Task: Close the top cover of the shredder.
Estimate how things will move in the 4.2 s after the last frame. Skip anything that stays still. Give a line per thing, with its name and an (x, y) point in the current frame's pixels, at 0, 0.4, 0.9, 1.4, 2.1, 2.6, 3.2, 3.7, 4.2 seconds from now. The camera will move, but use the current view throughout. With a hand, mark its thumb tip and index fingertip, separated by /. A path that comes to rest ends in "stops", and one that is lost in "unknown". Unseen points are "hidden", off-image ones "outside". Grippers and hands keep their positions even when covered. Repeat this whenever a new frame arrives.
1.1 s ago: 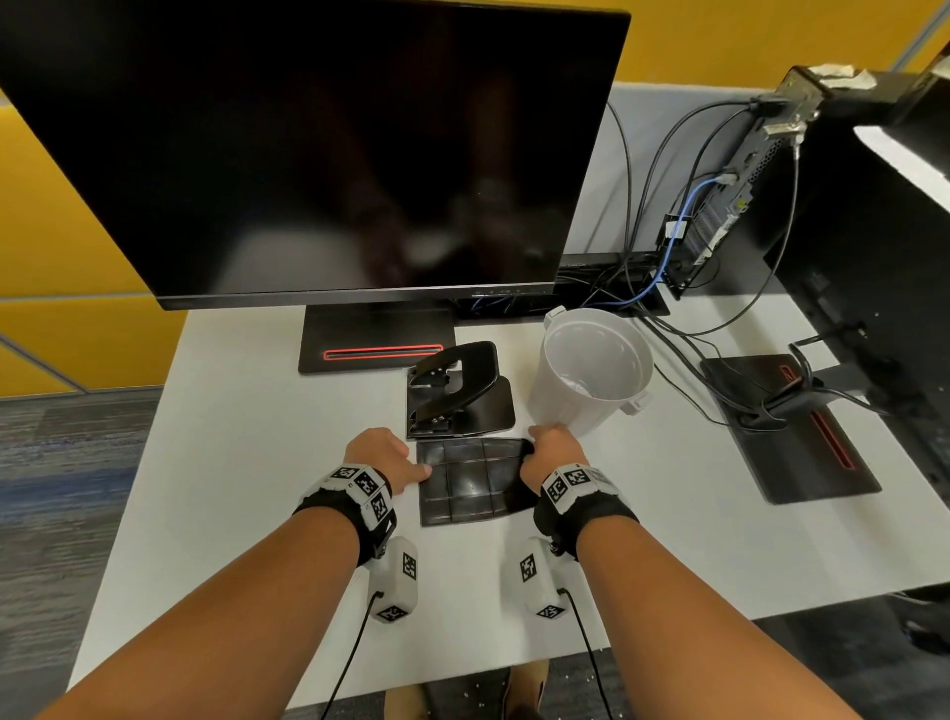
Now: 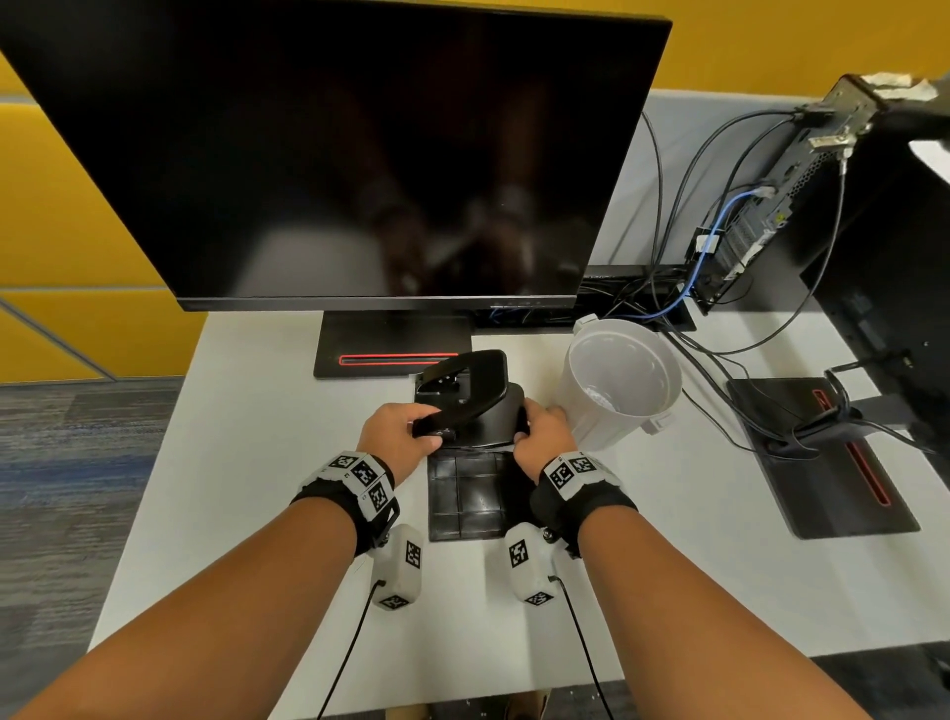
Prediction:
black metal hole punch: (469, 402) (480, 445) (487, 475) (486, 484) (486, 482) (476, 475) (465, 458) (459, 476) (452, 456)
black plastic waste tray: (478, 494) (478, 494) (478, 494) (478, 494) (487, 517) (485, 504) (472, 487) (466, 488) (459, 489)
left hand: (437, 437)/(442, 413) (451, 490)/(454, 464) (461, 522)/(463, 495) (450, 542)/(466, 511) (428, 505)/(435, 482) (426, 492)/(438, 477) (412, 463)/(419, 455) (401, 473)/(412, 451) (396, 452)/(401, 442)
right hand: (526, 436)/(520, 412) (544, 466)/(542, 456) (550, 497)/(548, 473) (553, 495)/(547, 494) (538, 496)/(547, 496) (538, 469)/(534, 453) (528, 461)/(525, 442) (505, 430)/(497, 431) (502, 451)/(504, 444)

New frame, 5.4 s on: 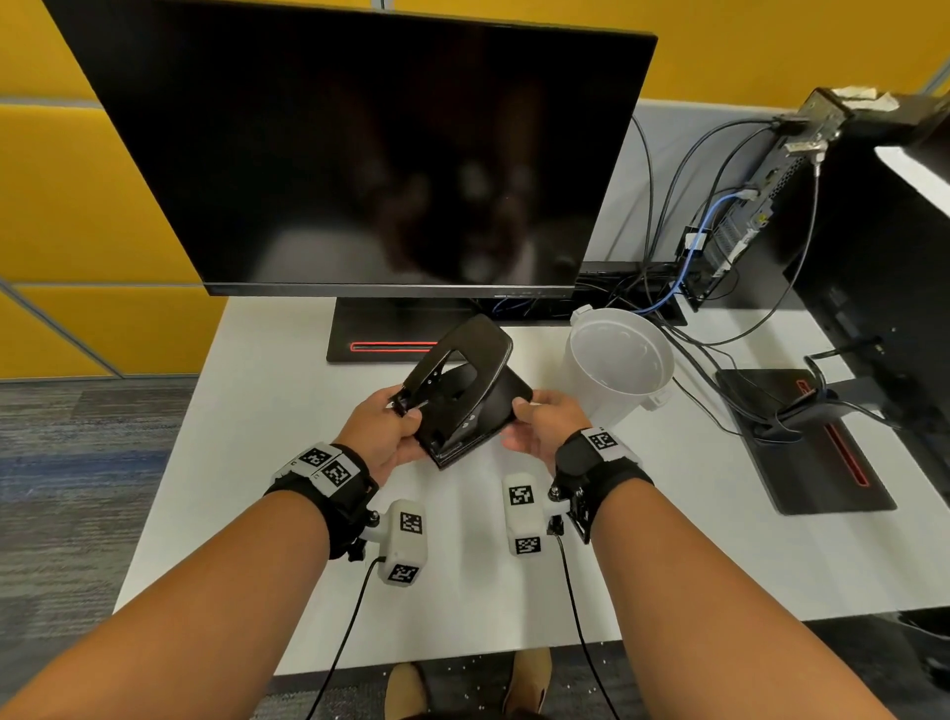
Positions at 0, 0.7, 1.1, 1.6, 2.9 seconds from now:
black metal hole punch: (462, 392) (464, 389) (472, 391) (468, 416) (478, 404)
left hand: (418, 420)/(422, 393) (420, 413)/(410, 390) (421, 416)/(407, 374) (415, 440)/(412, 417) (437, 431)/(438, 394)
right hand: (514, 406)/(516, 401) (503, 402)/(519, 393) (524, 404)/(525, 397) (526, 440)/(518, 443) (522, 435)/(519, 432)

